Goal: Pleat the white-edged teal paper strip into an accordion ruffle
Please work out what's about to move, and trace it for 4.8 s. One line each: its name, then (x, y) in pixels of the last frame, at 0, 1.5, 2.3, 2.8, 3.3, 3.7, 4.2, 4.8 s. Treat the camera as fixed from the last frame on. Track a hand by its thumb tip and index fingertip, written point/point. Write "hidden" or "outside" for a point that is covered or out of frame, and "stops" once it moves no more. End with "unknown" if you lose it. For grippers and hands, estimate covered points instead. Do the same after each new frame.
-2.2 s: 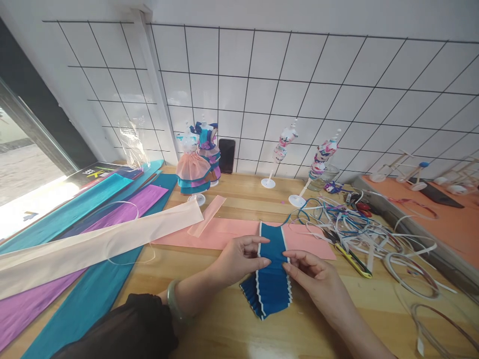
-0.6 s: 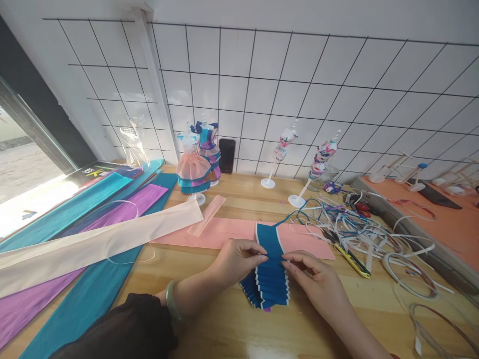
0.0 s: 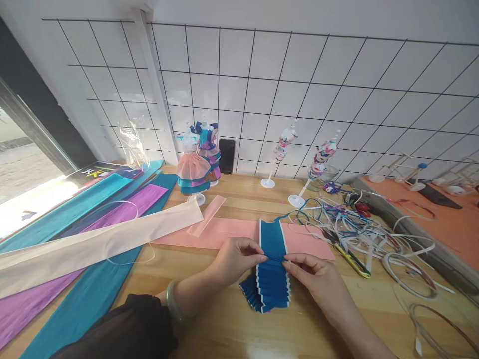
left hand: (271, 259)/(264, 259) (273, 264)/(275, 253) (269, 257)/(269, 255) (267, 260)/(267, 256) (267, 259)/(267, 260) (270, 264)/(273, 261) (271, 265)/(274, 264) (273, 258)/(269, 260)
right hand: (284, 263)/(282, 260) (281, 267)/(279, 245) (286, 264)/(279, 255) (287, 265)/(277, 260) (286, 263)/(281, 264) (283, 267)/(277, 265) (280, 266)/(275, 267) (283, 263)/(281, 260)

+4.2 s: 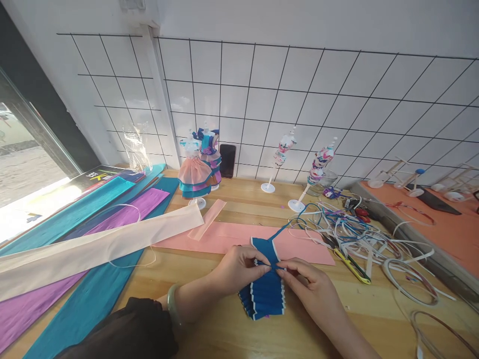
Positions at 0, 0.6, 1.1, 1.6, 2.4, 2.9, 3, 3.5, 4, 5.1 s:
white-edged teal paper strip: (267, 283) (271, 279) (271, 277) (273, 275) (272, 276) (273, 276) (274, 276) (272, 276) (272, 279) (266, 287)
left hand: (270, 269)/(274, 268) (273, 262)/(269, 264) (272, 261)/(268, 263) (272, 264)/(265, 262) (274, 265)/(264, 258) (273, 262)/(262, 257) (272, 262)/(262, 258) (271, 263)/(265, 258) (266, 261)/(265, 263) (270, 269)/(272, 268)
right hand: (280, 271)/(275, 271) (283, 267)/(281, 265) (282, 267)/(281, 264) (284, 268)/(283, 264) (283, 266)/(282, 263) (285, 266)/(281, 259) (285, 266)/(281, 259) (286, 266)/(278, 262) (285, 266)/(280, 266) (276, 275)/(273, 259)

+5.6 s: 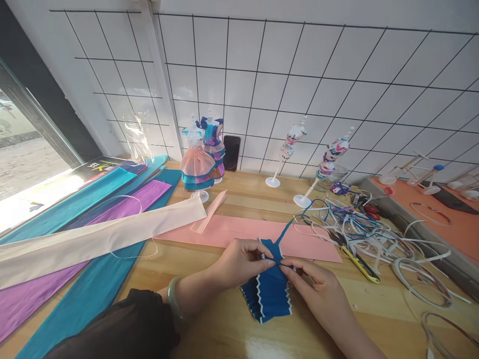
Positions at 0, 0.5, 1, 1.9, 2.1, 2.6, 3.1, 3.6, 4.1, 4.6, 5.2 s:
white-edged teal paper strip: (272, 284) (272, 282) (269, 278) (276, 272) (276, 272) (276, 274) (274, 274) (276, 274) (276, 274) (275, 276) (276, 278)
left hand: (277, 264)/(276, 262) (274, 261)/(273, 260) (274, 258)/(268, 257) (274, 257)/(272, 256) (273, 257)/(272, 256) (272, 255)/(271, 251) (274, 263)/(276, 253) (275, 263)/(277, 255) (272, 260)/(273, 254) (270, 258)/(273, 256) (269, 257)/(271, 251)
right hand: (283, 270)/(278, 267) (287, 268)/(284, 266) (285, 268)/(282, 261) (291, 267)/(288, 261) (291, 266)/(289, 260) (292, 265)/(290, 261) (288, 267)/(285, 260) (287, 267)/(283, 254) (292, 266)/(282, 256) (292, 265)/(288, 264) (292, 265)/(287, 263)

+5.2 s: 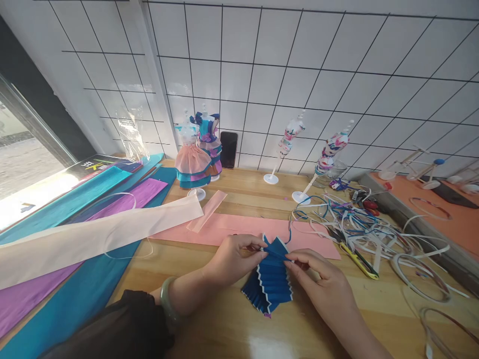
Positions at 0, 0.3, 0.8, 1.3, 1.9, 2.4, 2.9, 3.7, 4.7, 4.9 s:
left hand: (266, 255)/(269, 250) (266, 255)/(270, 244) (266, 254)/(269, 253) (270, 256)/(268, 251) (270, 258)/(272, 245) (271, 261)/(275, 253) (269, 259)/(272, 251) (268, 257)/(272, 256) (273, 266)/(276, 264) (272, 262)/(274, 259)
right hand: (290, 263)/(285, 261) (291, 263)/(286, 259) (289, 262)/(286, 257) (289, 262)/(288, 258) (290, 262)/(288, 255) (285, 267)/(283, 252) (288, 265)/(285, 253) (292, 265)/(285, 260) (284, 271)/(276, 263) (287, 270)/(278, 265)

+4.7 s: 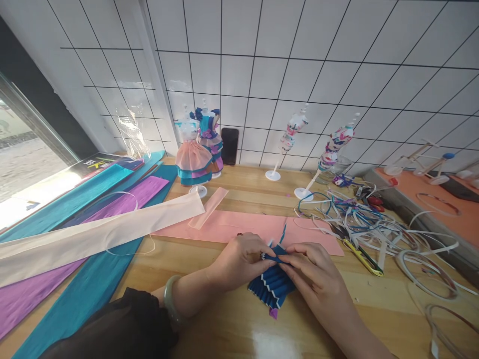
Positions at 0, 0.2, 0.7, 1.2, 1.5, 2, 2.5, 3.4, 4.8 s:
white-edged teal paper strip: (275, 281) (276, 281) (276, 280) (267, 283) (268, 285) (265, 287) (265, 284) (263, 284) (261, 285)
left hand: (275, 262)/(278, 260) (274, 258)/(276, 255) (276, 263)/(277, 237) (275, 260)/(274, 232) (275, 272)/(278, 234) (277, 280)/(276, 230) (275, 273)/(273, 227) (272, 270)/(273, 228) (275, 265)/(278, 241)

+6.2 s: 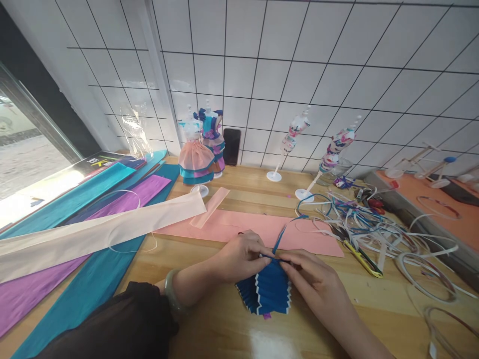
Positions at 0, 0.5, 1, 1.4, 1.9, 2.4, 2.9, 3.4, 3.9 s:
white-edged teal paper strip: (269, 286) (268, 270) (269, 274) (268, 275) (269, 275) (270, 277) (272, 281) stops
left hand: (269, 260)/(277, 260) (265, 248)/(270, 251) (265, 252)/(272, 253) (264, 252)/(274, 251) (264, 254)/(273, 250) (260, 255)/(275, 260) (260, 258)/(276, 262) (275, 274)/(278, 263) (271, 266)/(276, 266)
right hand: (288, 265)/(278, 259) (289, 262)/(287, 238) (288, 263)/(284, 249) (287, 270)/(281, 263) (287, 267)/(281, 261) (287, 267)/(280, 261) (287, 267)/(281, 262) (290, 264)/(285, 261) (290, 264)/(285, 260)

